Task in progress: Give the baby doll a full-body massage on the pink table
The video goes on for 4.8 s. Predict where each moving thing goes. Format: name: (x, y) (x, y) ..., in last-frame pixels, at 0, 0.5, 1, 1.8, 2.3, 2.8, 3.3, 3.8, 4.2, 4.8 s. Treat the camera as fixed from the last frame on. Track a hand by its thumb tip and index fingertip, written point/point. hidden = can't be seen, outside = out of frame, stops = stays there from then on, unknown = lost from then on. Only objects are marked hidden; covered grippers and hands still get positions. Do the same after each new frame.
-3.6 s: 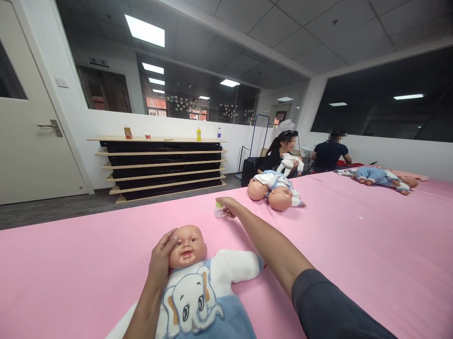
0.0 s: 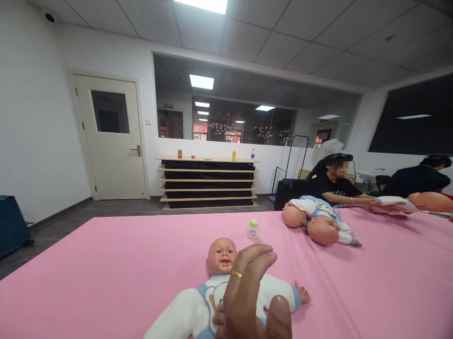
left hand: (284, 302)/(274, 257) (308, 307)/(298, 275) (252, 330)/(256, 308) (238, 331)/(239, 297) (238, 329)/(237, 294) (233, 334)/(220, 290) outside/(245, 302) (228, 326)/(218, 285) outside/(247, 308) (225, 320)/(218, 285)

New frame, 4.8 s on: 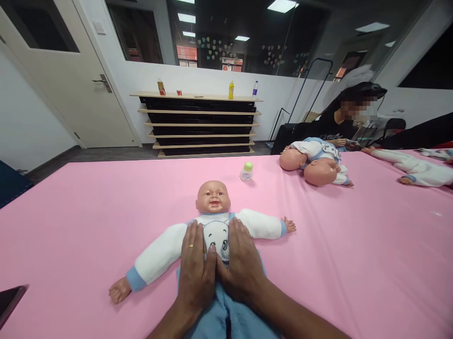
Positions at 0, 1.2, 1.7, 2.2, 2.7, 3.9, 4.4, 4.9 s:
left hand: (212, 249)/(204, 224) (229, 283)/(229, 247) (222, 250)/(222, 225) (221, 270)/(218, 238) (235, 293)/(241, 257) (222, 285)/(225, 244) (227, 253)/(232, 229) (210, 261)/(202, 229)
right hand: (219, 252)/(228, 223) (219, 279)/(212, 260) (216, 260)/(207, 230) (223, 265)/(218, 241) (227, 248)/(226, 223) (219, 253)/(214, 229) (239, 257)/(231, 234) (217, 254)/(211, 231)

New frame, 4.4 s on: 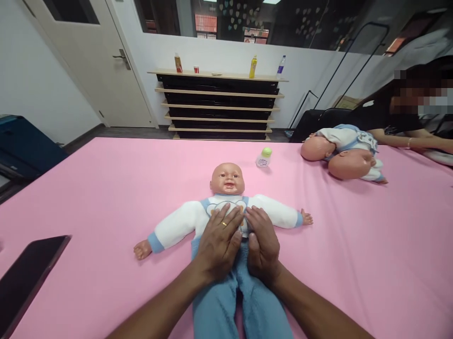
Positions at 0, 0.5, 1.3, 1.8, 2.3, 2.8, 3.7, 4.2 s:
left hand: (239, 234)/(245, 213) (223, 239)/(217, 209) (218, 224)/(217, 203) (235, 252)/(239, 225) (231, 231)/(234, 208) (229, 244)/(226, 215) (231, 245)/(231, 217) (228, 227)/(234, 211)
right hand: (252, 239)/(246, 217) (230, 234)/(225, 212) (234, 253)/(223, 230) (238, 227)/(238, 205) (241, 252)/(231, 232) (236, 228)/(234, 209) (234, 231)/(231, 211) (244, 246)/(234, 230)

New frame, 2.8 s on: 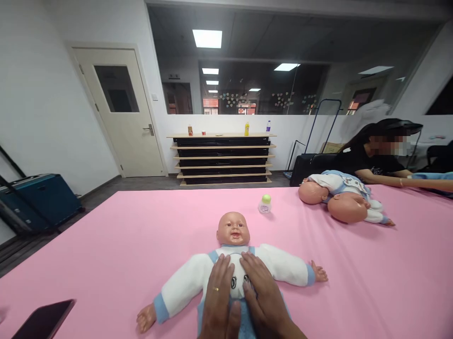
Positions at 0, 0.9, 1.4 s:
left hand: (238, 304)/(233, 268) (240, 306)/(238, 269) (236, 284)/(241, 263)
right hand: (245, 285)/(241, 261) (243, 288)/(238, 263) (253, 305)/(242, 286)

